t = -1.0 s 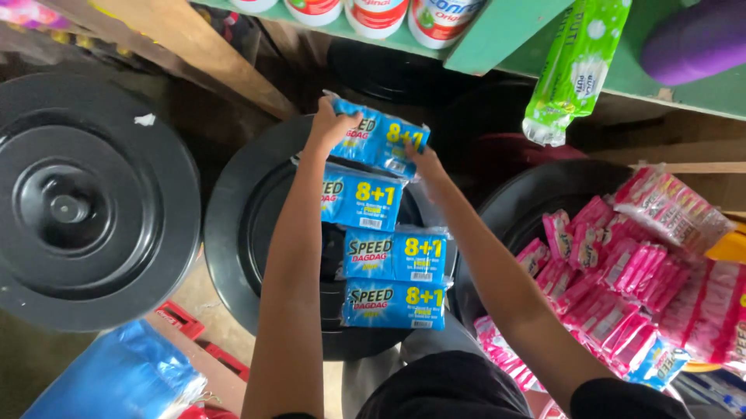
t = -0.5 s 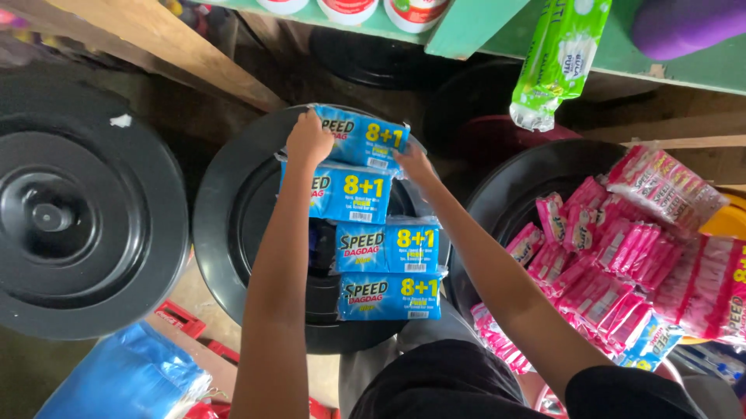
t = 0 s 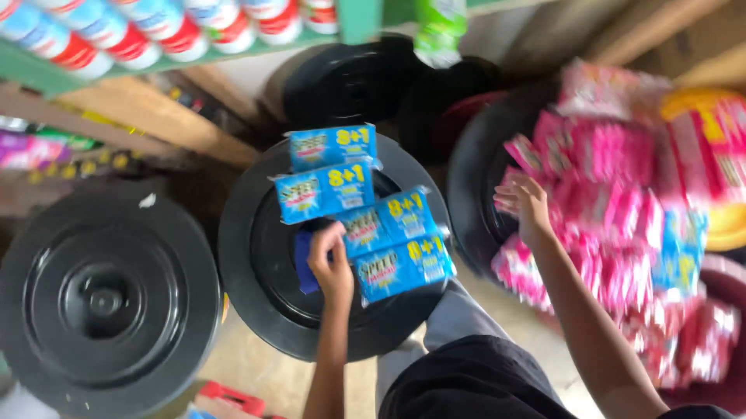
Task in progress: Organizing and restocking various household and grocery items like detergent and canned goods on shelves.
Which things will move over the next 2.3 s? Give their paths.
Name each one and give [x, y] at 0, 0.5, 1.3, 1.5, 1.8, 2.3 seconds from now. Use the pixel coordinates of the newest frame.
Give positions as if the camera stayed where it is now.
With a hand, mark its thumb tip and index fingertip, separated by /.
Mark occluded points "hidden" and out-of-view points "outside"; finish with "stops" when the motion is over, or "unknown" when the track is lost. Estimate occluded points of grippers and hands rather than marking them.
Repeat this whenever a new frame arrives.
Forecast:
blue Speed detergent multipack: [681, 249] [681, 249] [664, 251] [677, 255] [705, 261] outside
left hand: [341, 235]/[346, 227] [442, 292]/[449, 286] [636, 288]/[637, 278] [601, 293]/[600, 283] [581, 302]/[580, 294] [550, 314]/[546, 306]
right hand: [515, 182]/[513, 177] [592, 335]/[596, 323] [680, 276]/[650, 283] [692, 273]/[667, 278] [728, 276]/[724, 280] outside

